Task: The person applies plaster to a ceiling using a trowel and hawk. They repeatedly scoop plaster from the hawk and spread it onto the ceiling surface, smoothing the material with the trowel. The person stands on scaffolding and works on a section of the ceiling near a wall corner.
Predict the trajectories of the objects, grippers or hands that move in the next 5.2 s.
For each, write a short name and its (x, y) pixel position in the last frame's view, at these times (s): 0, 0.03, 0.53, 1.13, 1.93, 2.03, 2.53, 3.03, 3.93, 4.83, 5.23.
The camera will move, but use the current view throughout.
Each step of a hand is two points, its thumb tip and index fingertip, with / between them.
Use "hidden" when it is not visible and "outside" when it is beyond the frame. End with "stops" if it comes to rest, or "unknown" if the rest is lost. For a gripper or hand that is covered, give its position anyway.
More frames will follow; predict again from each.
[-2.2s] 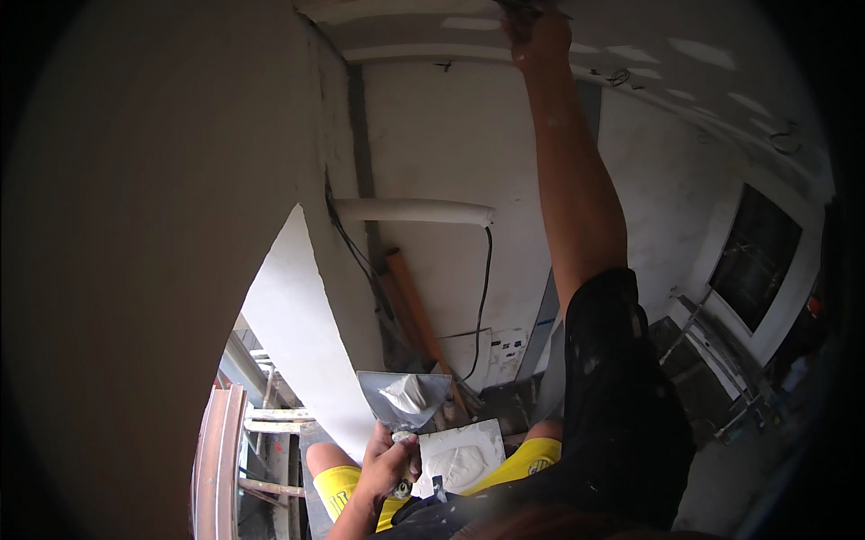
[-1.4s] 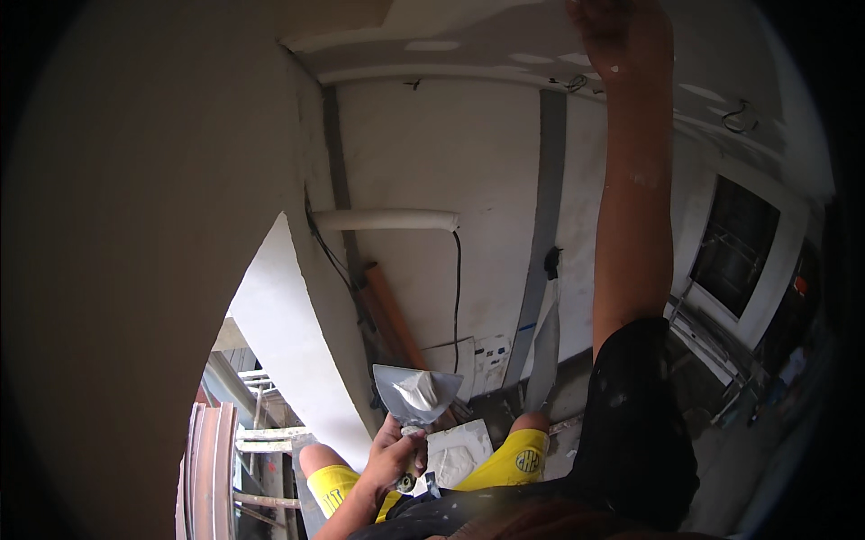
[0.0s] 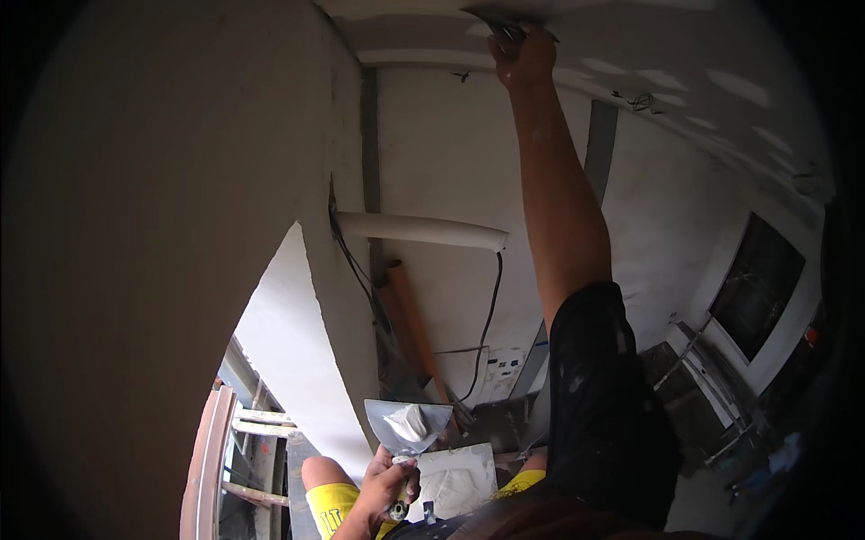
dark rectangular steel plastering blade: (508, 24) (510, 24) (541, 0) outside (474, 376) (455, 394) (522, 232) (486, 40) outside (664, 100) (742, 202)
left hand: (414, 463)/(410, 438) (414, 463)/(410, 437) (412, 466)/(412, 439) (413, 464)/(414, 439) (387, 476)/(417, 442) (389, 474)/(419, 440) (393, 469)/(414, 436) (394, 464)/(408, 442) stops
right hand: (525, 25)/(521, 18) (527, 24)/(523, 17) (570, 3)/(564, 2) unknown

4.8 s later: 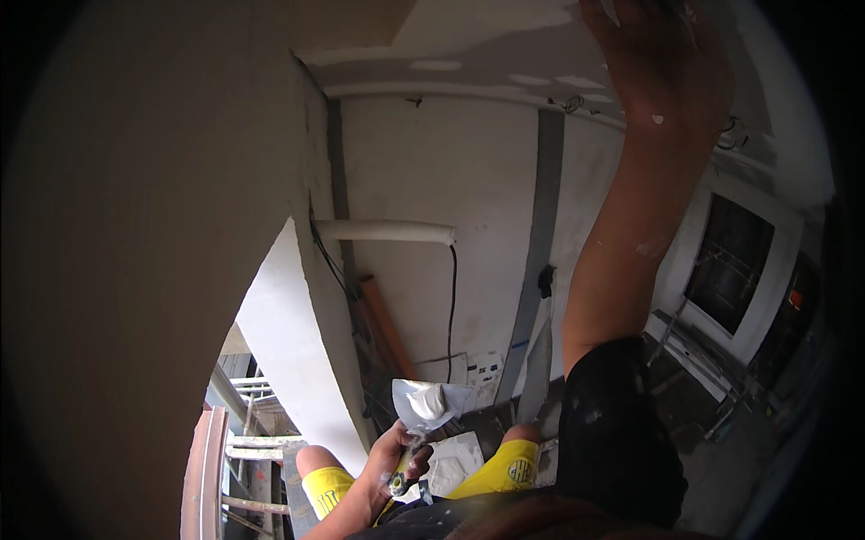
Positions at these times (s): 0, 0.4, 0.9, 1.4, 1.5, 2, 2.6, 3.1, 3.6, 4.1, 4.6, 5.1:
wide putty knife with yellow handle: (423, 418) (420, 415) (398, 393) (419, 417) (410, 413) (447, 432) (431, 427) (414, 410) (409, 409) (404, 409) (404, 415) (407, 416)
dark rectangular steel plastering blade: (601, 104) (667, 168) (470, 411) (467, 407) (486, 387) (483, 411) (499, 376) (505, 382) (462, 374) (534, 118) (520, 38) (530, 34)
left hand: (412, 439)/(427, 423) (414, 434)/(426, 413) (419, 420)/(405, 394) (401, 437)/(416, 404) (397, 444)/(404, 412) (433, 455)/(448, 431) (421, 453)/(429, 425) (423, 436)/(416, 412) (418, 428)/(414, 393) (419, 433)/(407, 410) (421, 443)/(407, 418) (423, 442)/(411, 418)
right hand: (691, 5)/outside (681, 210)/(669, 183) (495, 409)/(482, 400) (490, 399)/(472, 391) (511, 385)/(496, 375) (488, 417)/(478, 402) (505, 396)/(501, 380) (513, 395)/(510, 389) (483, 374)/(470, 365) (548, 132)/(543, 120) (529, 44)/(521, 39) (539, 37)/(532, 34)

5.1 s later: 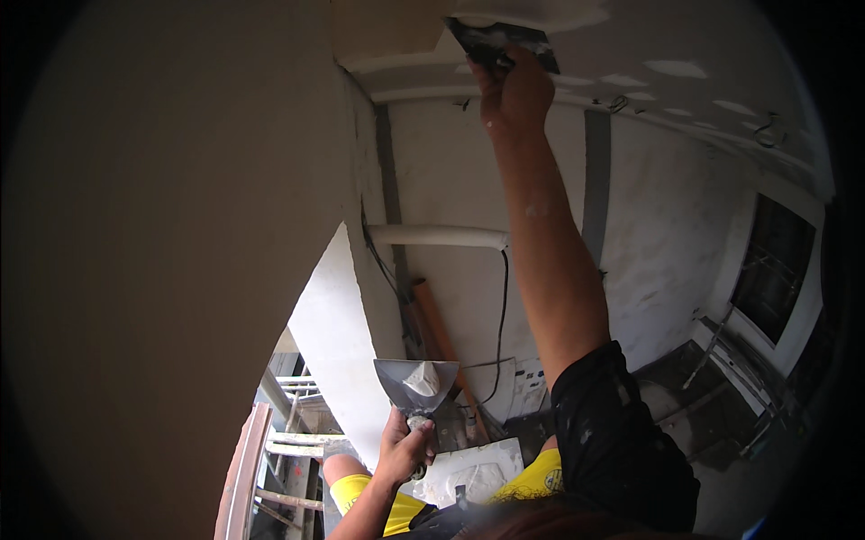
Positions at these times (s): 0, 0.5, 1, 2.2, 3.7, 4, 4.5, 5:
wide putty knife with yellow handle: (418, 398) (419, 398) (421, 397) (462, 372) (479, 374) (472, 374) (489, 378) (501, 379)
dark rectangular steel plastering blade: (504, 45) (502, 26) outside (523, 312) (492, 49) (497, 34) outside outside
left hand: (430, 424)/(422, 401) (432, 425)/(424, 402) (432, 425)/(426, 401) (423, 406)/(463, 346) (453, 419)/(485, 370) (450, 410)/(472, 379) (464, 416)/(487, 386) (471, 417)/(501, 383)
right hand: (511, 46)/(508, 43) (509, 20)/(504, 19) outside (535, 326)/(524, 306) (501, 50)/(494, 48) (510, 32)/(502, 29) outside outside

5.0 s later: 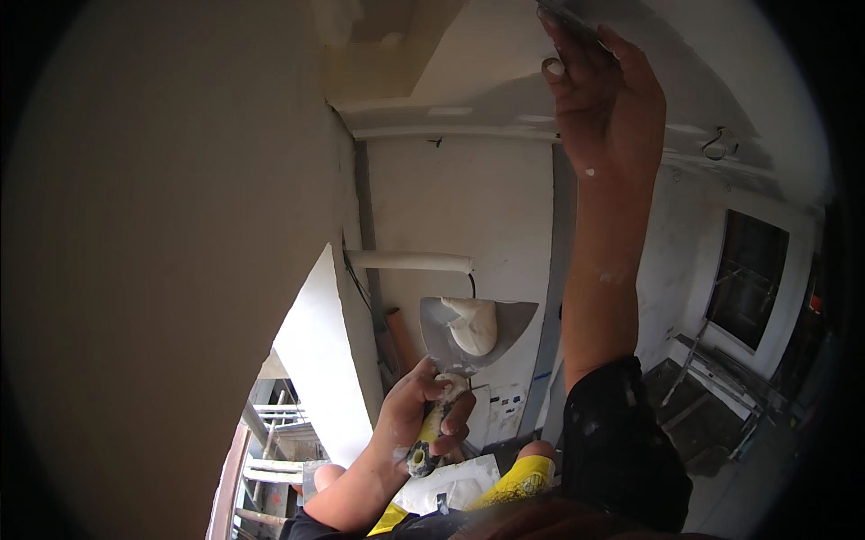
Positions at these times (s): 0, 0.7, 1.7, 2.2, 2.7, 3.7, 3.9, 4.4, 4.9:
wide putty knife with yellow handle: (464, 354) (435, 347) (414, 363) (424, 371) (429, 372) (446, 368) (453, 371) (416, 363) (439, 379)
dark rectangular steel plastering blade: (573, 23) (485, 298) (451, 103) (467, 83) (491, 57) (502, 300) (482, 339) (489, 306) (487, 158)
left hand: (442, 385)/(464, 358) (412, 382)/(438, 336) (403, 390)/(418, 367) (409, 399)/(427, 375) (414, 398)/(431, 373) (419, 396)/(446, 363) (427, 393)/(455, 365) (397, 385)/(421, 363) (425, 403)/(439, 377)
right hand: (613, 40)/(592, 27) (490, 294)/(479, 290) (458, 100)/(455, 96) (480, 86)/(475, 82) (512, 62)/(501, 56) (509, 321)/(507, 296) (494, 350)/(485, 334) (497, 322)/(493, 315) (495, 161)/(494, 157)

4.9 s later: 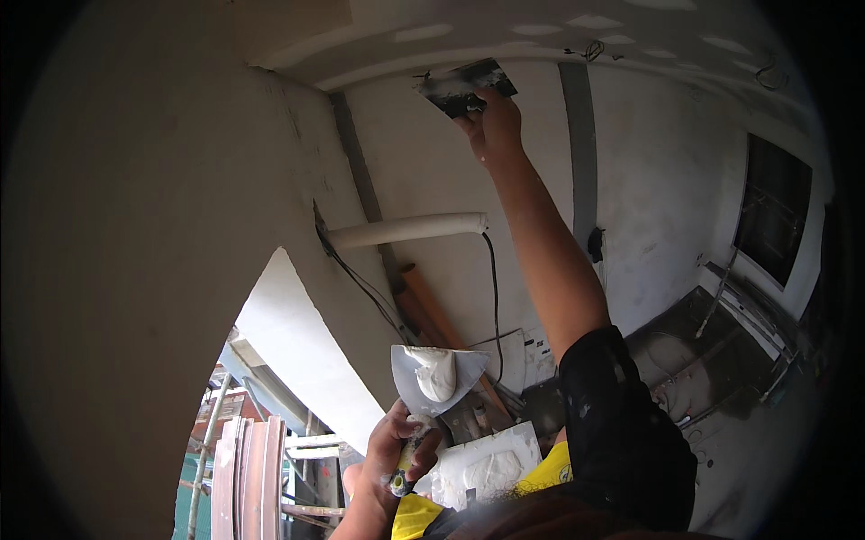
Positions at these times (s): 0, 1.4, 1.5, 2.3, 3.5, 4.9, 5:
wide putty knife with yellow handle: (430, 396) (428, 396) (429, 396) (435, 397) (432, 399) (446, 399) (447, 398)
dark rectangular steel plastering blade: (466, 88) outside outside (614, 163) (519, 394) stops
left hand: (413, 430)/(431, 392) (412, 426)/(431, 398) (411, 425)/(431, 400) (416, 424)/(442, 386) (410, 426)/(435, 392) (423, 427)/(448, 399) (425, 425)/(448, 403)
right hand: (477, 90)/(476, 84) outside outside (641, 197)/(627, 160) (528, 401)/(523, 394) stops

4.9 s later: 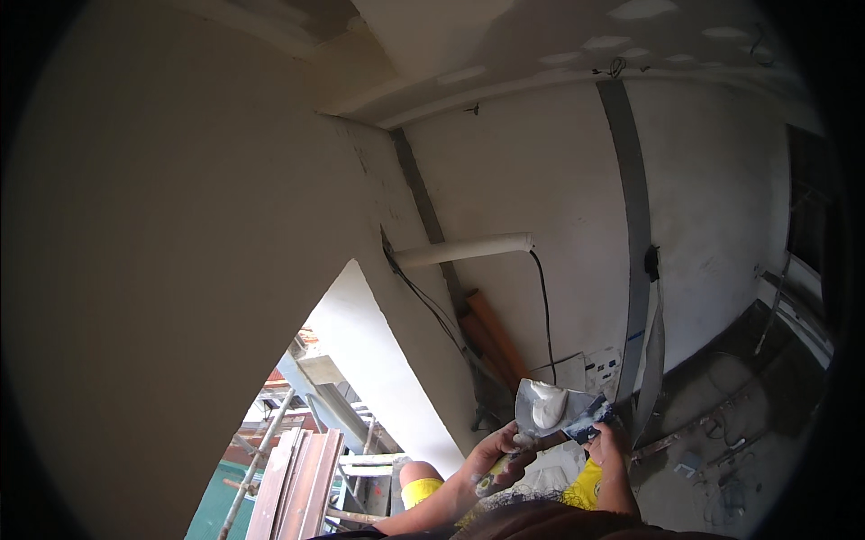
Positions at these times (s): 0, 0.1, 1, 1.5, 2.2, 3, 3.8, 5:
dark rectangular steel plastering blade: (588, 418) (591, 419) (601, 429) (607, 437) (613, 429) (606, 423) (611, 423) (612, 429)
left hand: (515, 448)/(539, 420) (517, 446)/(539, 424) (518, 436)/(546, 417) (527, 444)/(546, 423) (538, 451)/(557, 423) stops
right hand: (595, 422)/(591, 420) (597, 422)/(593, 420) (604, 431)/(605, 434) (609, 441)/(610, 436) (620, 431)/(620, 425) (617, 428)/(606, 440) (615, 429)/(615, 426) (622, 431)/(621, 425)

